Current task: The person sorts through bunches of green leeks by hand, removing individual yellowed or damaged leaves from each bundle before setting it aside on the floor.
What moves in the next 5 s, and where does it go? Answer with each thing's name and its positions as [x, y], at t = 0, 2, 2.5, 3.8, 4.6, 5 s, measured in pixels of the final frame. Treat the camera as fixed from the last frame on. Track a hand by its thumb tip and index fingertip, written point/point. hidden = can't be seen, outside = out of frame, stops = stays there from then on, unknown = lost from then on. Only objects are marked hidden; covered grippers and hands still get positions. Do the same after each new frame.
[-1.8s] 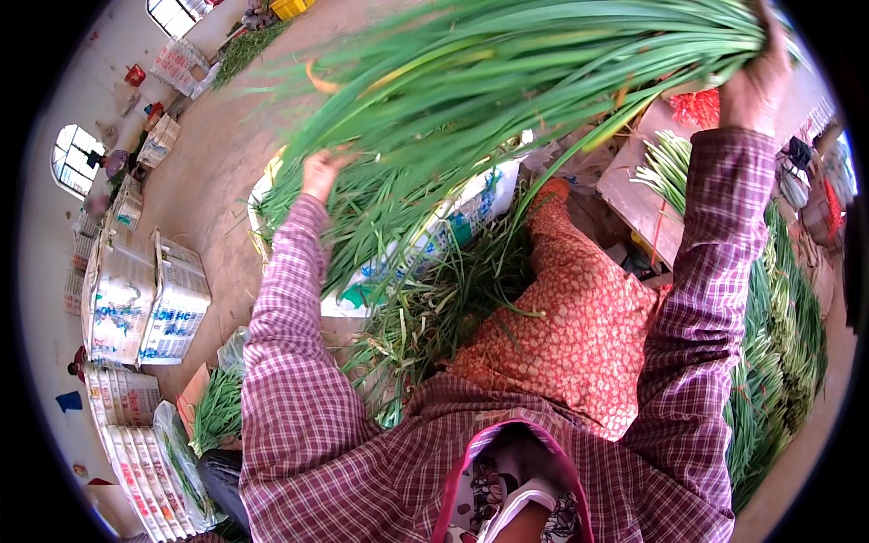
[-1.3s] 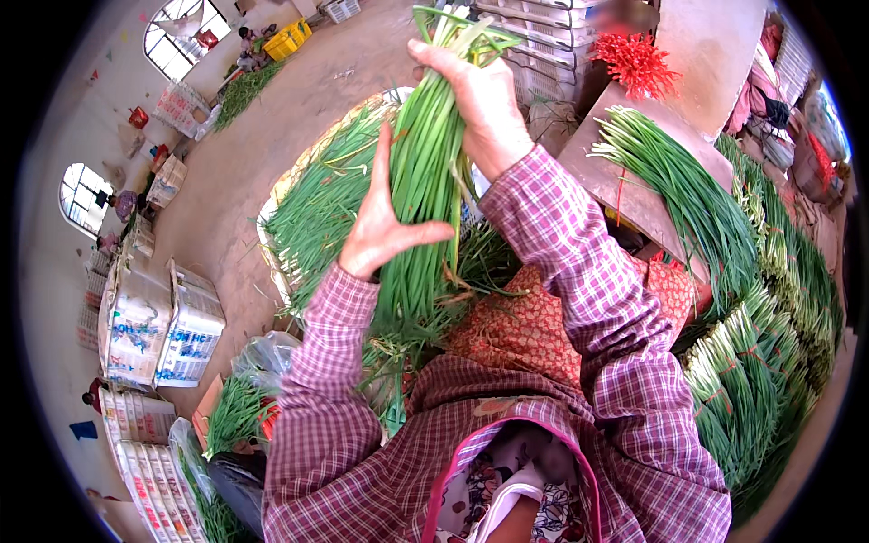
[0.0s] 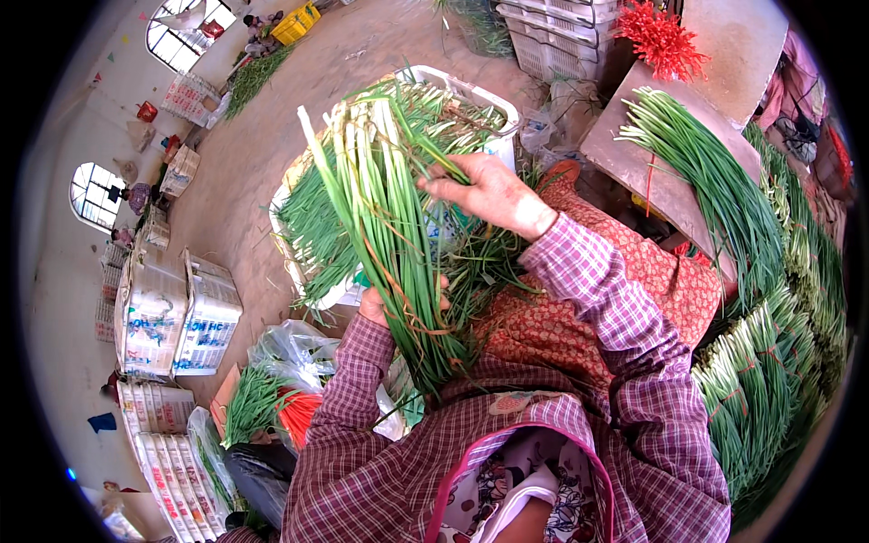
large bunch of green leeks with withered leaves: [391, 238] [393, 247] [382, 253] stops
left hand: [375, 281]/[427, 262] [380, 315]/[434, 264] [375, 314]/[416, 295] [375, 309]/[403, 300] [384, 311]/[411, 286] [383, 305]/[409, 283]
right hand: [429, 189]/[426, 167] [492, 115]/[475, 129] [508, 163]/[516, 147] [478, 218]/[477, 201] [436, 182]/[440, 169] [473, 116]/[466, 121]

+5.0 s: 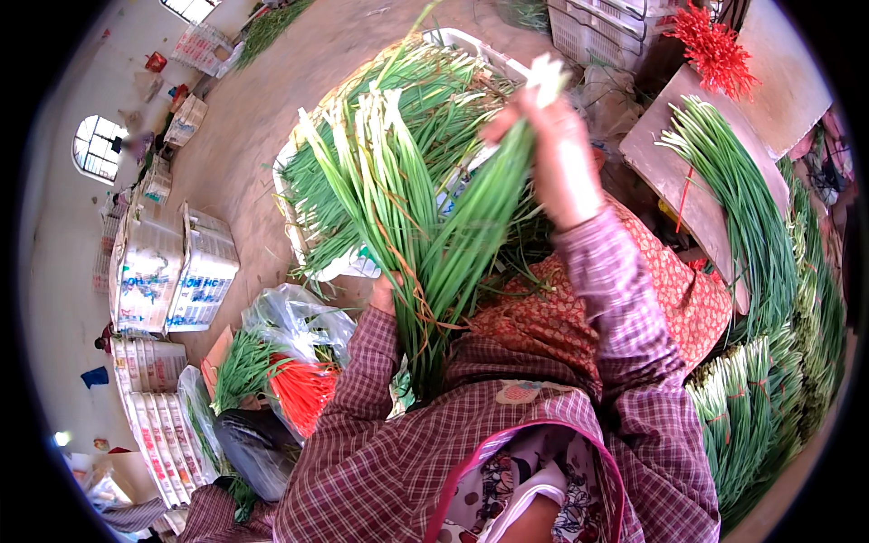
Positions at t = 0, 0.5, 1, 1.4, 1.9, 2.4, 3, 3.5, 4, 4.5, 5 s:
large bunch of green leeks with withered leaves: [394, 231] [393, 225] [391, 226] [380, 234] [385, 229] [379, 238] [374, 233] [392, 225] [393, 229] [393, 234] [398, 228]
small bunch of clean green leeks: [486, 204] [519, 168] [485, 208] [549, 157] [509, 193] [594, 168] [633, 130] [475, 208] [519, 172] [541, 175] [519, 210]
left hand: [390, 279]/[420, 257] [402, 276]/[424, 249] [407, 278]/[417, 251] [394, 279]/[403, 264] [408, 282]/[411, 260] [400, 287]/[404, 266] [391, 280]/[401, 252] [411, 275]/[415, 244] [407, 276]/[405, 247] [411, 281]/[405, 253] [407, 275]/[405, 240]
right hand: [523, 93]/[513, 96] [450, 140]/[467, 126] [417, 176]/[427, 166] [494, 113]/[500, 102] [426, 161]/[448, 151] [511, 115]/[528, 95] [660, 35]/[647, 29] [397, 174]/[407, 160] [458, 153]/[471, 140] [453, 151]/[473, 138] [470, 131]/[459, 131]

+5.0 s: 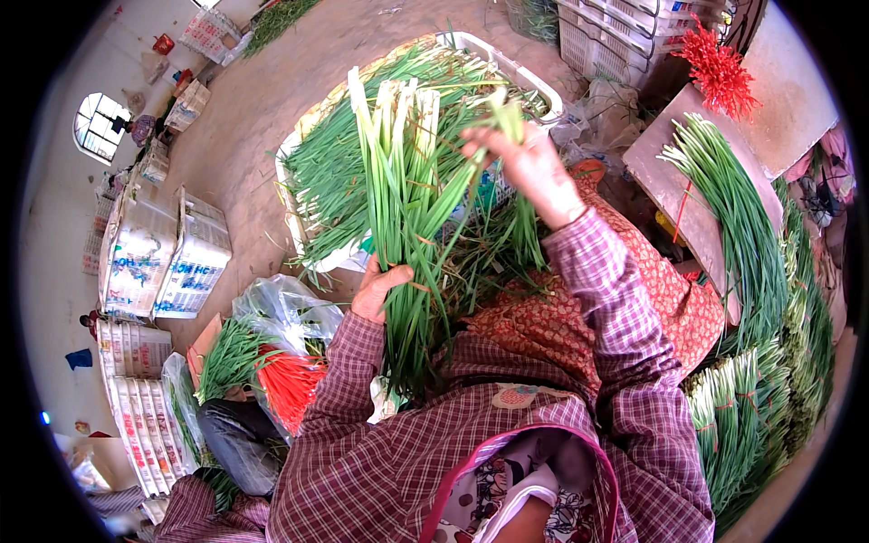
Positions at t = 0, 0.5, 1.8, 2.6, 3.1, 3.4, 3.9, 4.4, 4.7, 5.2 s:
large bunch of green leeks with withered leaves: [401, 224] [368, 232] [424, 207] [400, 232] [412, 230] [411, 231] [420, 226] [346, 236] [382, 186] [402, 196]
small bunch of clean green leeks: [523, 210] [648, 133] [502, 206] [592, 181] [516, 208] [518, 213] [519, 202] [652, 141] [475, 232] [482, 234]
left hand: [407, 271]/[406, 237] [379, 261]/[375, 235] [437, 256]/[429, 219] [411, 269]/[401, 238] [423, 268]/[412, 237] [423, 268]/[411, 237] [432, 265]/[423, 233] [357, 242]/[351, 229] [388, 206]/[386, 178] [423, 214]/[415, 188]
right hand: [481, 130]/[469, 131] [681, 61]/[675, 45] [425, 123]/[441, 100] [543, 103]/[555, 85] [451, 140]/[455, 128] [448, 164]/[447, 141] [475, 119]/[482, 101] [634, 60]/[637, 34] [422, 175]/[421, 148] [428, 190]/[435, 161]

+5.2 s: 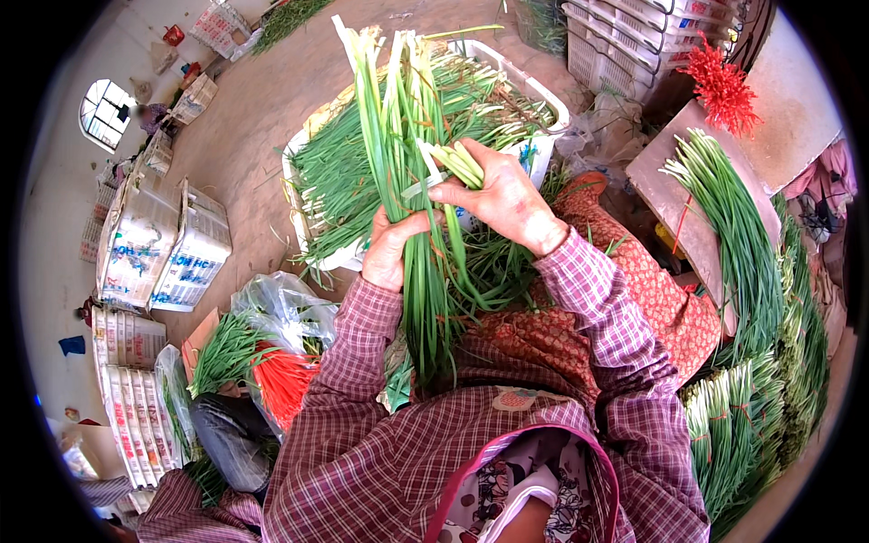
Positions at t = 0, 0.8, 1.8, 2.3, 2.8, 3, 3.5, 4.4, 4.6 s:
large bunch of green leeks with withered leaves: [411, 197] [402, 198] [402, 215] [403, 209] [369, 234] [360, 236] [324, 243] [382, 226] [390, 224]
small bunch of clean green leeks: [489, 238] [524, 205] [571, 154] [551, 164] [640, 156] [635, 161] [653, 175] [482, 208] [482, 209]
left hand: [432, 216]/[425, 189] [421, 236]/[418, 214] [420, 252]/[407, 221] [417, 250]/[398, 203] [391, 263]/[379, 234] [380, 261]/[369, 239] [341, 262]/[335, 246] [403, 264]/[395, 239] [411, 269]/[401, 240]
right hand: [439, 191]/[446, 164] [481, 126]/[482, 126] [479, 133]/[489, 118] [474, 158]/[475, 146] [576, 102]/[596, 97] [583, 113]/[598, 106] [634, 121]/[645, 118] [423, 128]/[423, 123] [415, 127]/[415, 122]

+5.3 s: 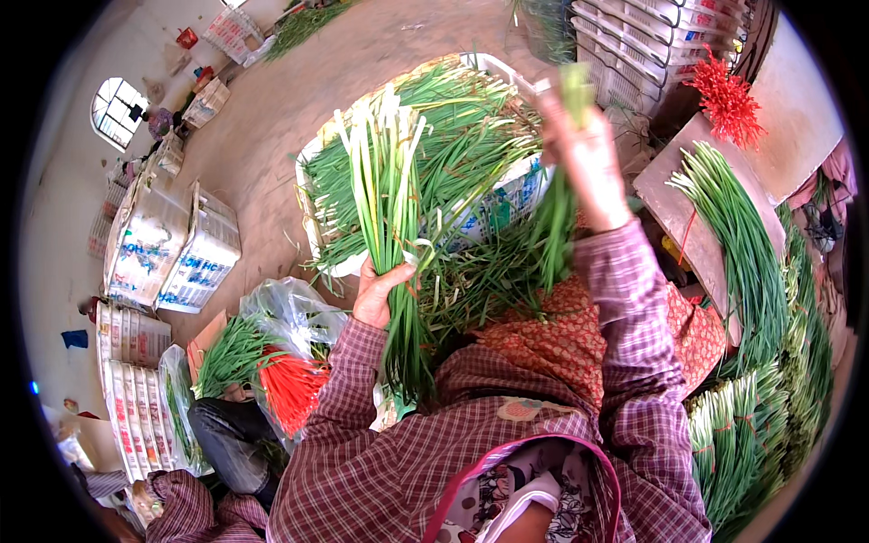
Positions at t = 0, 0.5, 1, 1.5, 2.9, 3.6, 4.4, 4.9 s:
large bunch of green leeks with withered leaves: [388, 238] [389, 231] [373, 243] [415, 228] [407, 241] [389, 253] [404, 247] [381, 264]
small bunch of clean green leeks: [561, 190] [604, 169] [626, 173] [512, 222] [563, 185] [573, 206] [542, 190] [627, 178]
left hand: [409, 269]/[404, 245] [396, 263]/[404, 252] [373, 260]/[399, 248] [406, 262]/[438, 251] [396, 275]/[399, 242] [377, 280]/[394, 261] [393, 281]/[399, 248] [369, 294]/[388, 268]
right hand: [549, 97]/[546, 111] [655, 69]/[637, 74] [685, 93]/[676, 85] [458, 156]/[460, 148] [476, 184]/[474, 167] [513, 153]/[522, 150] [474, 203]/[473, 186] [577, 131]/[579, 124]

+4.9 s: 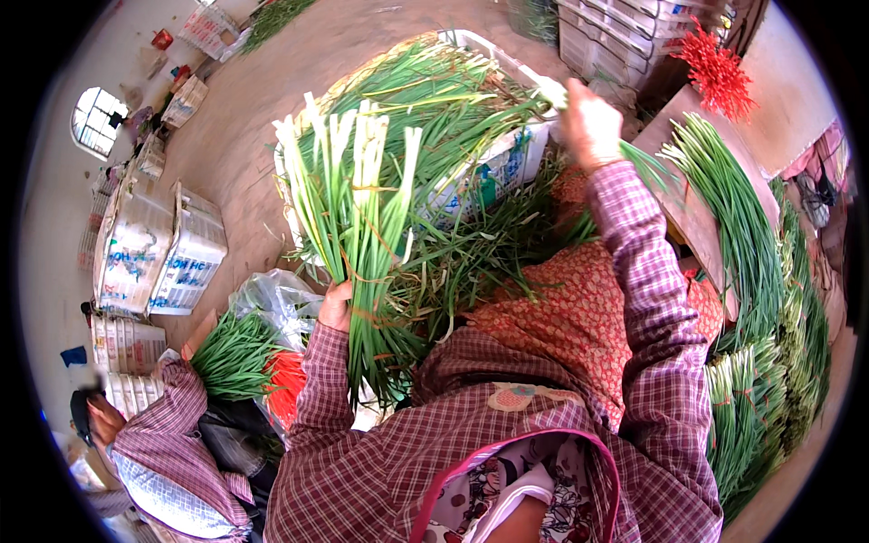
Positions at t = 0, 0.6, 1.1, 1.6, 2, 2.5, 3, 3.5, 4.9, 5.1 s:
large bunch of green leeks with withered leaves: [363, 251] [384, 241] [371, 236] [390, 226] [378, 225] [388, 221] [379, 242] [388, 233] [393, 235] [400, 233]
small bunch of clean green leeks: [611, 149] [502, 203] [567, 193] [492, 219] [541, 238] [494, 222] [551, 201] [508, 223] [517, 211] [499, 210]
left hand: [352, 283]/[370, 255] [379, 278]/[390, 249] [373, 267]/[380, 240] [392, 268]/[389, 232] [385, 258]/[386, 227] [391, 258]/[386, 229] [382, 275]/[379, 243] [394, 268]/[388, 233] [399, 267]/[395, 239] [406, 262]/[401, 236]
right hand: [557, 103]/[559, 96] [456, 124]/[457, 128] [581, 77]/[579, 74] [420, 145]/[427, 136] [474, 188]/[489, 172] [412, 158]/[420, 144] [515, 97]/[525, 80] [444, 159]/[454, 149] [460, 118]/[464, 123] [449, 125]/[458, 137]

